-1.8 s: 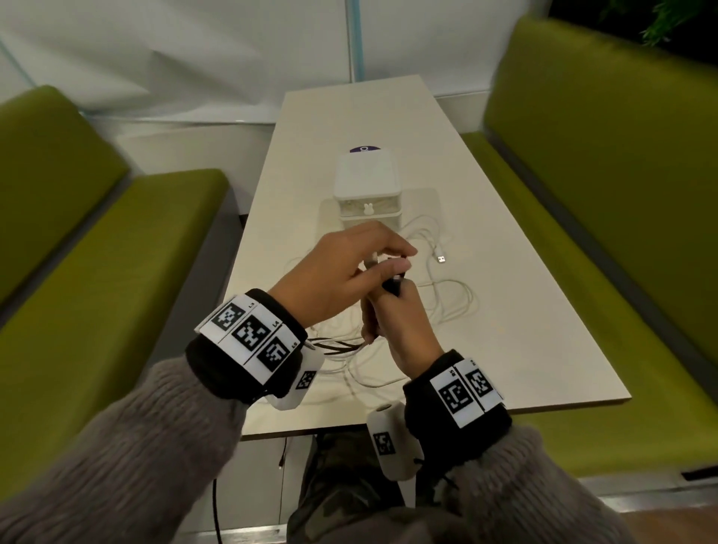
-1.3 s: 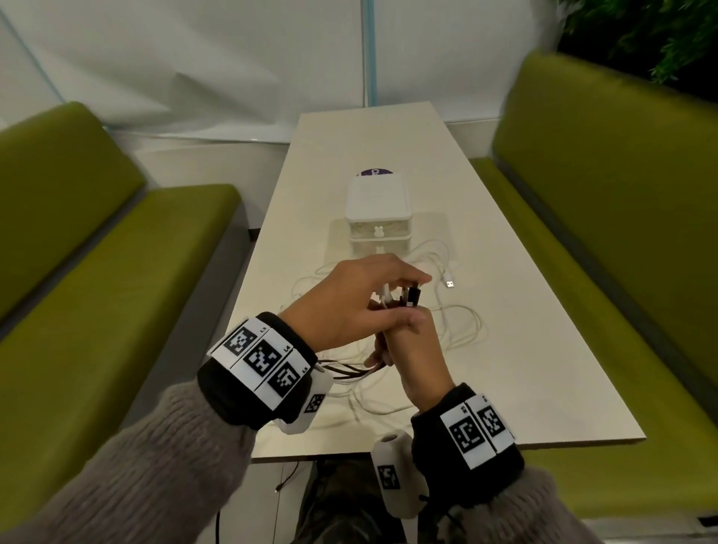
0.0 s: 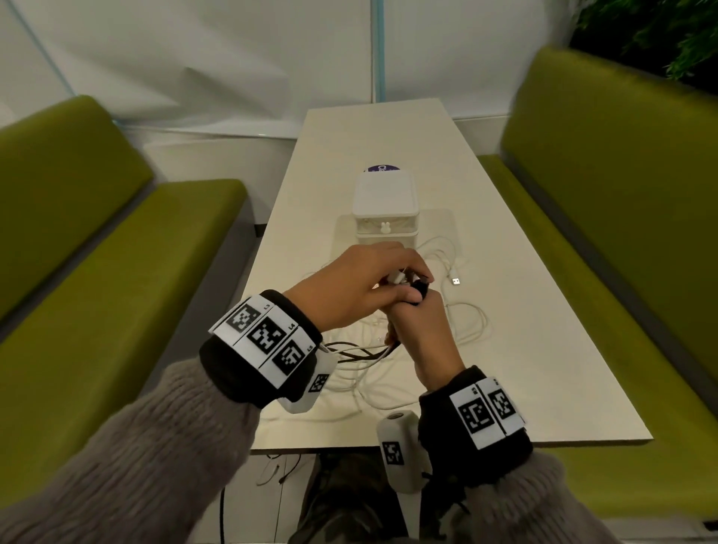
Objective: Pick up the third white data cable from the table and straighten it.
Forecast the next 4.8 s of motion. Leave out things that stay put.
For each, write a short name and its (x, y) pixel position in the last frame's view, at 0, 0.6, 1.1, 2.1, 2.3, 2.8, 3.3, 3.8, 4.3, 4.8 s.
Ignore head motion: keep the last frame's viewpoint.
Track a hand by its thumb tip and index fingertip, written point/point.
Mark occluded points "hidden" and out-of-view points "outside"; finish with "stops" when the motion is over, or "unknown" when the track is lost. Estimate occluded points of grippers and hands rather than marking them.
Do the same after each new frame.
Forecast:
bundle of black and white cables: (376, 354) (379, 360) (382, 368) (369, 363) (370, 361) (392, 339) (394, 337) (395, 348) (381, 364) (402, 357)
white data cable: hidden hidden hidden (299, 310) (282, 301) (412, 290) (399, 307) (388, 311) (385, 298) (410, 283)
left hand: (421, 287)/(429, 276) (411, 266)/(423, 250) (418, 288)/(434, 277) (284, 334)/(266, 338) (269, 282)/(261, 288) (409, 289)/(401, 292) (382, 311)/(369, 330) (337, 292)/(338, 298) (388, 294)/(380, 300) (334, 273)/(345, 282)
right hand: (382, 298)/(375, 295) (379, 284)/(393, 312) (392, 305)/(386, 324) (416, 297)/(444, 322) (423, 294)/(447, 317) (426, 273)/(401, 277) (444, 277)/(427, 291) (485, 278)/(468, 292) (400, 285)/(404, 303) (493, 280)/(474, 299)

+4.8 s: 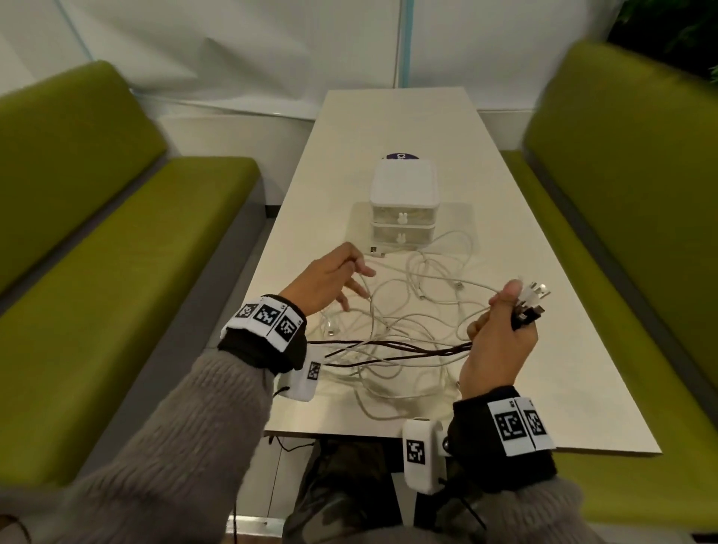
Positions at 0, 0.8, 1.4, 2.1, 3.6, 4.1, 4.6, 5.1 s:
bundle of black and white cables: (415, 351) (411, 360) (418, 345) (417, 352) (412, 359) (406, 352) (414, 349) (386, 365)
white data cable: (429, 277) (405, 307) (421, 284) (456, 255) (445, 245) (442, 285) (435, 278) (292, 267)
left hand: (351, 262)/(361, 271) (428, 289)/(435, 275) (372, 298)/(376, 307) (394, 226)/(394, 239) (426, 257)/(424, 259) (434, 281)/(425, 283) (379, 257)/(380, 260) (169, 257)/(163, 274)
right hand: (516, 281)/(495, 298) (424, 284)/(433, 304) (478, 277)/(469, 279) (511, 291)/(498, 290) (450, 271)/(454, 277) (440, 282)/(444, 270) (500, 278)/(504, 271) (439, 289)/(449, 289)

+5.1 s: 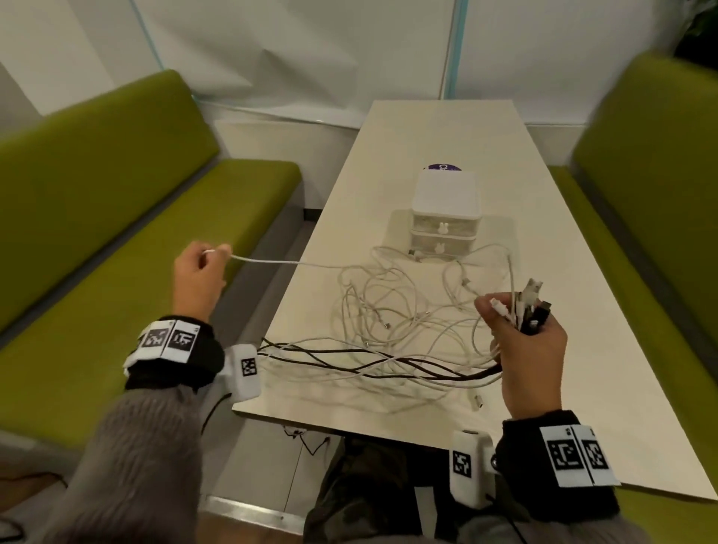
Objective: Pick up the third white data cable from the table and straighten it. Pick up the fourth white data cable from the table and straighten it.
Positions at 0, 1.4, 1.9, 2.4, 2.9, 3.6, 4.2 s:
bundle of black and white cables: (421, 370) (413, 369) (395, 375) (412, 369) (318, 360) (423, 349) (471, 375)
white data cable: (337, 267) (346, 325) (295, 289) (357, 357) (270, 382) (357, 340) (314, 343)
left hand: (224, 249)/(219, 264) (294, 320)/(307, 325) (228, 275)/(243, 286) (359, 282)/(346, 286) (524, 350)/(529, 326) (307, 342)/(274, 334) (473, 386)/(477, 326)
right hand: (480, 299)/(491, 300) (494, 299)/(481, 297) (479, 300)/(464, 300) (500, 293)/(483, 320) (477, 339)/(474, 328) (565, 307)/(576, 351) (559, 304)/(546, 350)

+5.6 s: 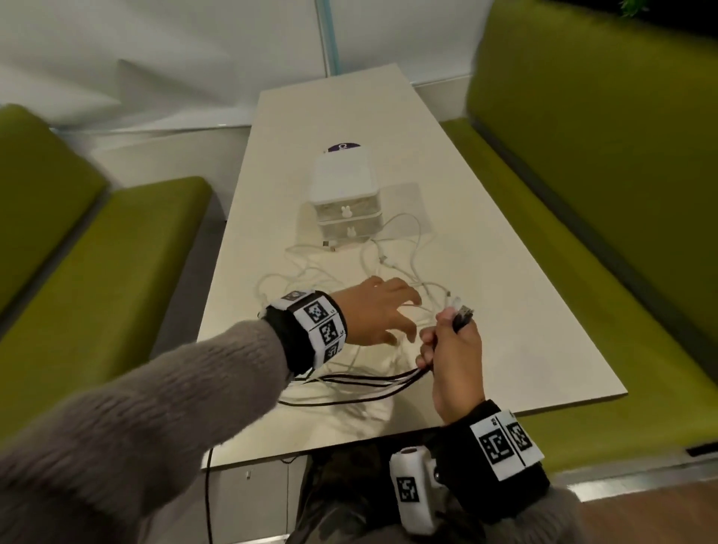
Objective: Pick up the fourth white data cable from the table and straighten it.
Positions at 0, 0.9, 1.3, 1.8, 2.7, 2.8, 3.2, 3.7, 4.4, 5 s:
bundle of black and white cables: (381, 381) (373, 343) (378, 353) (376, 355) (385, 344) (390, 352) (370, 358) (379, 354) (376, 354) (369, 366)
white data cable: (409, 320) (350, 184) (355, 278) (389, 294) (380, 316) (378, 308) (371, 263) (383, 274) (378, 203) (380, 272)
left hand: (397, 340)/(413, 333) (294, 121)/(293, 122) (313, 231)/(314, 236) (377, 280)/(383, 304) (330, 308)/(327, 310) (327, 292)/(320, 293) (355, 268)/(352, 282) (365, 298)/(358, 309) (337, 201)/(343, 203) (381, 297)/(379, 293)
right hand: (447, 305)/(436, 315) (450, 292)/(438, 290) (426, 289)/(427, 298) (405, 296)/(412, 291) (491, 276)/(471, 291) (500, 274)/(480, 289) (382, 282)/(395, 289) (423, 274)/(412, 284) (413, 274)/(418, 281) (382, 283)/(388, 287)

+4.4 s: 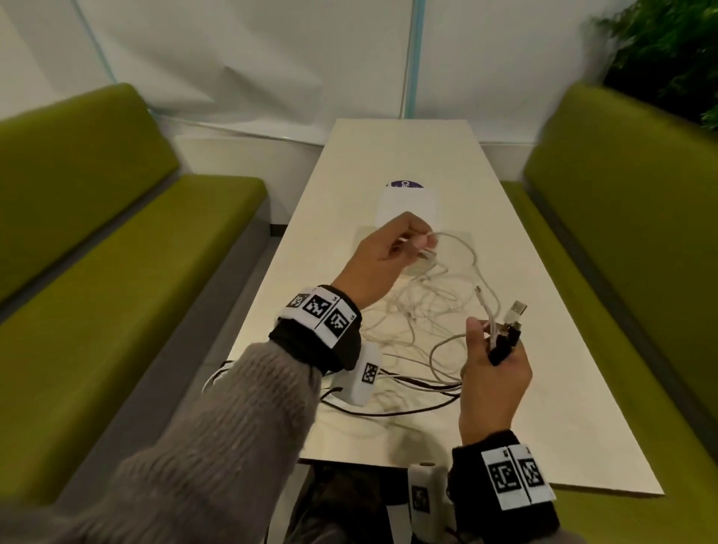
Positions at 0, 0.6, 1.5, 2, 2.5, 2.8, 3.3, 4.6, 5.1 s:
bundle of black and white cables: (421, 385) (414, 394) (415, 396) (410, 404) (437, 385) (431, 394) (416, 395) (425, 370) (425, 385)
white data cable: (466, 247) (447, 308) (446, 315) (438, 336) (454, 344) (439, 322) (356, 318) (306, 372) (305, 374)
left hand: (423, 236)/(430, 239) (438, 332)/(435, 328) (433, 335)/(417, 345) (434, 344)/(422, 347) (387, 349)/(382, 350) (368, 308)/(347, 314) (239, 297)/(228, 302) (421, 385)/(417, 326) (418, 396)/(413, 387)
right hand: (472, 318)/(477, 326) (443, 319)/(447, 324) (466, 316)/(462, 319) (442, 320)/(443, 327) (541, 327)/(528, 331) (542, 329)/(525, 336) (533, 328)/(514, 336) (450, 327)/(429, 351) (455, 322)/(440, 335)

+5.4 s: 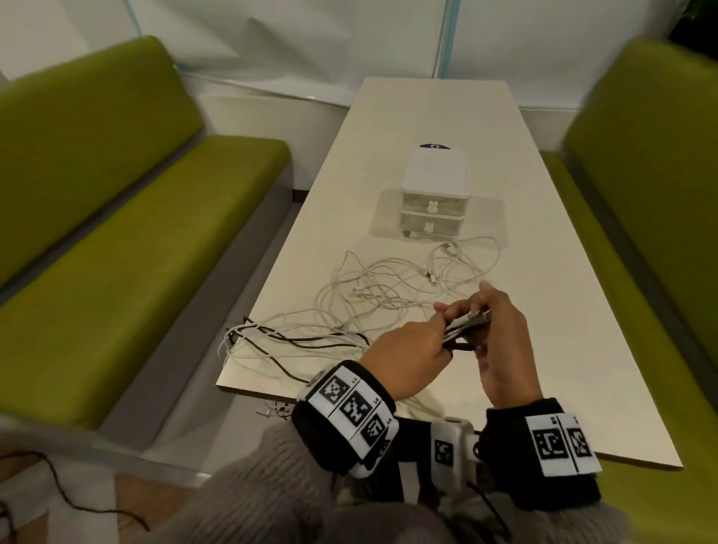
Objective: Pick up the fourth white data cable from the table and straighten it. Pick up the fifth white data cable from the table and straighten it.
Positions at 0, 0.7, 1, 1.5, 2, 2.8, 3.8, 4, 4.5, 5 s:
bundle of black and white cables: (458, 331) (457, 331) (459, 331) (450, 342) (412, 351) (412, 350) (413, 352) (416, 353) (426, 351) (424, 352)
white data cable: (320, 320) (311, 324) (311, 325) (319, 336) (364, 338) hidden hidden hidden hidden hidden
white data cable: (353, 269) (353, 269) (353, 269) (353, 269) (353, 269) (383, 277) (388, 239) (380, 247) (447, 277) (436, 301)
left hand: (445, 342)/(442, 327) (453, 332)/(452, 304) (451, 333)/(447, 256) (446, 352)/(444, 289) (345, 263)/(347, 267) (373, 266)/(364, 262) (339, 193)/(329, 191) (333, 198)/(328, 191) (439, 275)/(442, 272) (456, 269)/(448, 262)
right hand: (478, 288)/(461, 309) (438, 301)/(417, 305) (446, 299)/(420, 301) (516, 288)/(499, 315) (473, 308)/(490, 288) (497, 300)/(480, 305) (488, 297)/(475, 297) (489, 298)/(475, 299) (465, 287)/(459, 291) (448, 285)/(445, 273)

